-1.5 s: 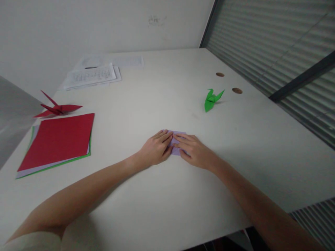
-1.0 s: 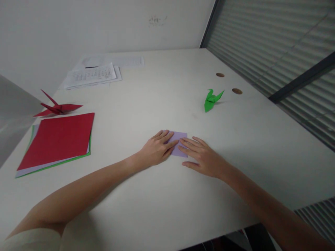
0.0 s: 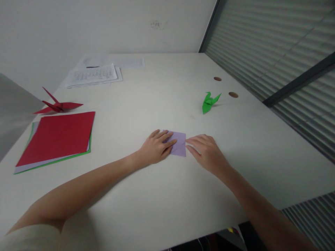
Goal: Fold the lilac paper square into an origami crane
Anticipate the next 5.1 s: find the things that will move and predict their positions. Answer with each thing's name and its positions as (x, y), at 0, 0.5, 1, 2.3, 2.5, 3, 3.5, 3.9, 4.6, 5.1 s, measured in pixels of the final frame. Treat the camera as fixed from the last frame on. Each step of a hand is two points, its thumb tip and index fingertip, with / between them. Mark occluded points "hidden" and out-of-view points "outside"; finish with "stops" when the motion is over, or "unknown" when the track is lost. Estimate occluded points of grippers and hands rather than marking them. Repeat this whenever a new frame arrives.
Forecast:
lilac origami paper: (178, 144) (173, 148) (165, 128) (170, 134) (171, 134) (174, 135) stops
left hand: (172, 148)/(177, 141) (171, 145)/(171, 131) (164, 130)/(158, 132) (164, 145)/(163, 147) (165, 147)/(164, 147) (159, 153)/(171, 149) (170, 144)/(166, 146) (169, 142)/(165, 145) (169, 145)/(166, 146) (169, 149)/(164, 148)
right hand: (187, 146)/(184, 142) (176, 143)/(177, 137) (179, 137)/(183, 121) (174, 140)/(174, 139) (176, 142)/(174, 141) (180, 134)/(180, 137) stops

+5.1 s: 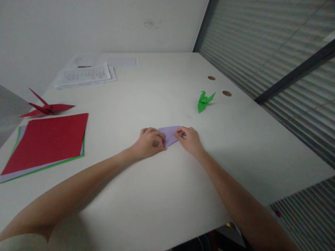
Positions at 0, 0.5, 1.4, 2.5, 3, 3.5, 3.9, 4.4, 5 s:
left hand: (166, 149)/(161, 148) (158, 144)/(163, 149) (167, 149)/(162, 151) (169, 153)/(172, 146) (165, 150)/(174, 145) (168, 147)/(173, 144) (168, 149)/(174, 145) (168, 149)/(174, 145) (174, 158)/(177, 141)

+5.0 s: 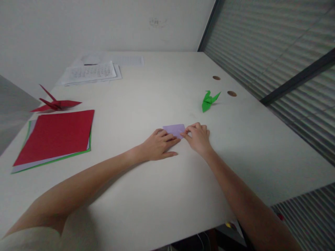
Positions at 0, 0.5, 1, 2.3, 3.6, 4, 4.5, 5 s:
lilac origami paper: (175, 131) (175, 131) (177, 132) (177, 135) (181, 142) (181, 143) (178, 143) (177, 144)
left hand: (177, 156)/(180, 140) (176, 155)/(180, 141) (177, 153)/(174, 141) (174, 164)/(175, 142) (177, 162)/(178, 146) (177, 163)/(178, 146) (176, 161)/(176, 143) (176, 159)/(174, 143)
right hand: (180, 133)/(184, 134) (182, 134)/(188, 130) (186, 139)/(178, 142) (183, 141)/(176, 142) (179, 134)/(180, 131) (179, 132)/(177, 134) (176, 137)/(170, 136) (177, 140)/(170, 138)

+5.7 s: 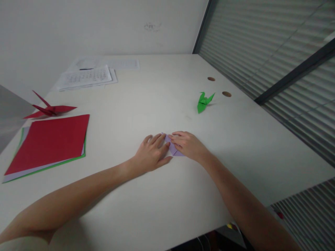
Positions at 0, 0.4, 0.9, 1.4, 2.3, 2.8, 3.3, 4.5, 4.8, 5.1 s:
left hand: (170, 158)/(169, 145) (171, 158)/(169, 146) (170, 157)/(169, 145) (170, 157)/(170, 145) (168, 149)/(165, 147) stops
right hand: (174, 143)/(168, 142) (173, 143)/(167, 140) (176, 144)/(168, 142) (177, 147)/(169, 147) (174, 148)/(166, 148) (174, 147)/(168, 148) (174, 148)/(167, 147) (175, 150)/(169, 148) (178, 153)/(172, 149) (182, 153)/(177, 147)

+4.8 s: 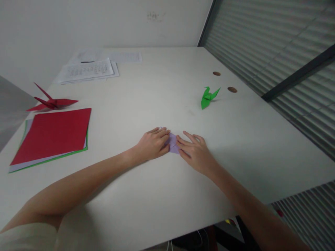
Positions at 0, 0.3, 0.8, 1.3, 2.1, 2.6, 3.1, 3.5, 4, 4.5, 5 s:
lilac origami paper: (173, 143) (175, 144) (174, 143) (172, 142) (174, 143) (174, 143) (174, 145) (176, 125) (175, 136) stops
left hand: (169, 144)/(170, 139) (169, 145)/(170, 141) (170, 144)/(171, 140) (169, 147)/(170, 137) (168, 146)/(171, 138) (169, 146)/(171, 136) (164, 142)/(165, 140) (169, 134)/(163, 134) (174, 143)/(164, 144) (172, 140)/(170, 140) (173, 139)/(170, 140)
right hand: (180, 149)/(173, 144) (184, 149)/(179, 142) (180, 155)/(178, 144) (172, 157)/(172, 142) (181, 128)/(176, 127) (175, 141)/(176, 136) (174, 144)/(175, 139) (182, 127)/(182, 119) (175, 136)/(174, 131) (182, 131)/(183, 134) (183, 132)/(187, 129)

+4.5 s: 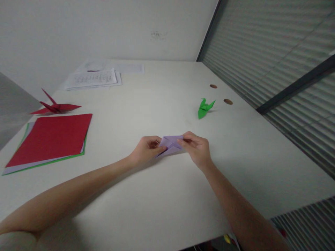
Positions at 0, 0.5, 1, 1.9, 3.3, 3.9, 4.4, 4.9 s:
left hand: (168, 148)/(166, 148) (169, 147)/(166, 148) (170, 149)/(167, 146) (168, 147)/(165, 146) (168, 148)/(167, 147) (168, 145)/(165, 140) (167, 145)/(161, 140) (160, 145)/(164, 147)
right hand: (178, 140)/(180, 142) (179, 140)/(183, 137) (182, 138)/(181, 134) (179, 141)/(177, 139) (181, 140)/(182, 131) (184, 136)/(181, 136) (181, 140)/(178, 134) (180, 145)/(177, 146)

